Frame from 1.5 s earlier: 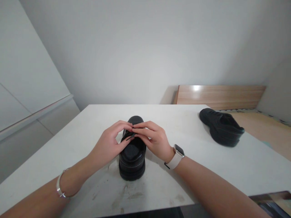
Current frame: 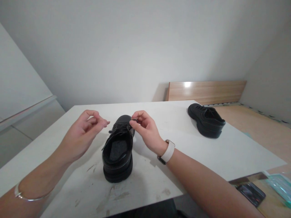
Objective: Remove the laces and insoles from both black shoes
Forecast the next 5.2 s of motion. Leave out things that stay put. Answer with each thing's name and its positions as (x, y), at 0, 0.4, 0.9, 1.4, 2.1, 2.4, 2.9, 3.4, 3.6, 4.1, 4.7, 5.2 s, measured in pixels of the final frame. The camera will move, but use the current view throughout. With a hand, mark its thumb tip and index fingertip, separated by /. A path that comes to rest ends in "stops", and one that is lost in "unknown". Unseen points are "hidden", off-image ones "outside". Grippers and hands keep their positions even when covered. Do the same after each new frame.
black shoelace: (121, 127) (122, 125) (120, 130) (123, 129) (121, 129) (121, 131) (122, 130) (122, 130) (121, 139) (122, 135) (122, 132) (124, 131)
left hand: (105, 122)/(100, 119) (112, 129)/(113, 130) (94, 124)/(102, 134) (108, 125)/(109, 126) (113, 126)/(111, 125) (111, 125)/(108, 121) (104, 125)/(95, 133) (98, 128)/(99, 133) (93, 135)/(94, 152) (115, 131)/(116, 132) (114, 127)/(111, 126) (115, 132)/(115, 132)
right hand: (130, 122)/(133, 119) (131, 120)/(131, 114) (154, 104)/(132, 127) (141, 112)/(127, 124) (129, 124)/(132, 123) (131, 123)/(135, 116) (134, 116)/(140, 121) (139, 117)/(128, 126) (133, 121)/(130, 142) (129, 128)/(129, 129) (128, 124)/(128, 122) (137, 131)/(139, 131)

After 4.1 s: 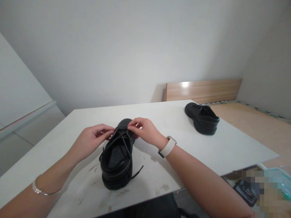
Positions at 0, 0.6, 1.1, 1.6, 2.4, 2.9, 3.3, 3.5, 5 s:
black shoelace: (121, 134) (121, 132) (124, 131) (124, 127) (125, 130) (127, 132) (124, 131) (122, 123) (100, 133)
left hand: (115, 131)/(116, 132) (114, 128)/(111, 126) (115, 132)/(115, 133) (96, 120)/(95, 120) unknown
right hand: (128, 128)/(128, 129) (127, 124)/(127, 123) (136, 131)/(137, 130) (137, 117)/(138, 118) (139, 126)/(132, 120) (131, 125)/(129, 125) (128, 121)/(127, 125) (127, 121)/(128, 124) (123, 100)/(112, 102)

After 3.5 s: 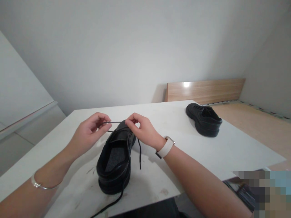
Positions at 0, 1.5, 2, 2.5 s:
black shoelace: (120, 125) (92, 138) (76, 154) (68, 162)
left hand: (111, 124)/(110, 123) (68, 107)/(62, 103) unknown
right hand: (125, 122)/(126, 125) (119, 102)/(107, 104) (85, 132)/(61, 123) (120, 145)/(120, 133)

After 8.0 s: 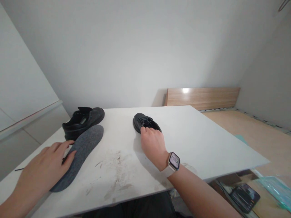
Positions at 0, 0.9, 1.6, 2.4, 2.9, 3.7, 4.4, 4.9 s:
black leather shoe: (147, 127) (129, 148) stops
black shoelace: (146, 121) (129, 134) (128, 133) (126, 132) (127, 132) (128, 132) (127, 134) (127, 131)
gray felt insole: (79, 156) (78, 145) stops
left hand: (74, 148)/(73, 144) (125, 136)/(130, 134) (126, 134)/(128, 133) (121, 130)/(119, 133) (121, 131)/(119, 133) (112, 128)/(117, 137) (121, 131)/(121, 132) (116, 127)/(113, 122)
right hand: (146, 134)/(143, 136) (129, 142)/(129, 132) (130, 133)/(129, 134) (133, 133)/(134, 133) (134, 127)/(136, 125) (139, 122)/(135, 128) (133, 129)/(132, 131) (139, 120)/(141, 124)

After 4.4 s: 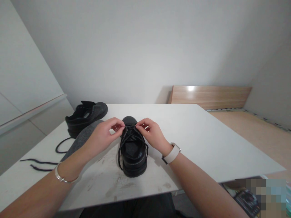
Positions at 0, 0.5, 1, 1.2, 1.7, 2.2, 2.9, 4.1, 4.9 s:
black shoelace: (130, 131) (131, 128) (132, 131) (132, 131) (130, 131) (130, 131) (132, 123) (130, 127) (124, 128)
left hand: (124, 128)/(124, 129) (119, 123)/(117, 118) (106, 126)/(112, 137) (121, 124)/(119, 131) (124, 127)/(123, 128) (124, 125)/(122, 127) (117, 121)/(117, 119) (125, 128)/(124, 133) (97, 129)/(108, 144)
right hand: (137, 126)/(136, 128) (144, 117)/(146, 122) (158, 113)/(150, 123) (143, 119)/(141, 122) (139, 124)/(138, 126) (138, 126)/(140, 123) (163, 108)/(159, 111) (129, 138)/(131, 125) (142, 132)/(137, 123)

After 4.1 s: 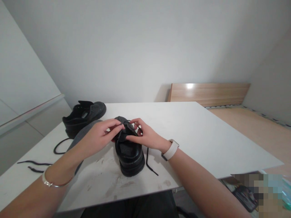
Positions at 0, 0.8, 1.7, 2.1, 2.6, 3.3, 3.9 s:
black leather shoe: (130, 148) (134, 141) stops
black shoelace: (129, 126) (122, 127) (132, 124) (131, 123) (134, 116) (86, 155) (77, 162)
left hand: (124, 127)/(123, 132) (94, 129)/(105, 143) (126, 120)/(127, 120) (125, 117)/(126, 118) (118, 122)/(114, 119) (101, 102)/(101, 111) (75, 142)/(77, 142)
right hand: (128, 137)/(130, 124) (141, 131)/(136, 122) (137, 119)/(136, 118) (137, 116)/(136, 118) (155, 114)/(156, 113) (117, 116)/(111, 116) (136, 131)/(134, 119)

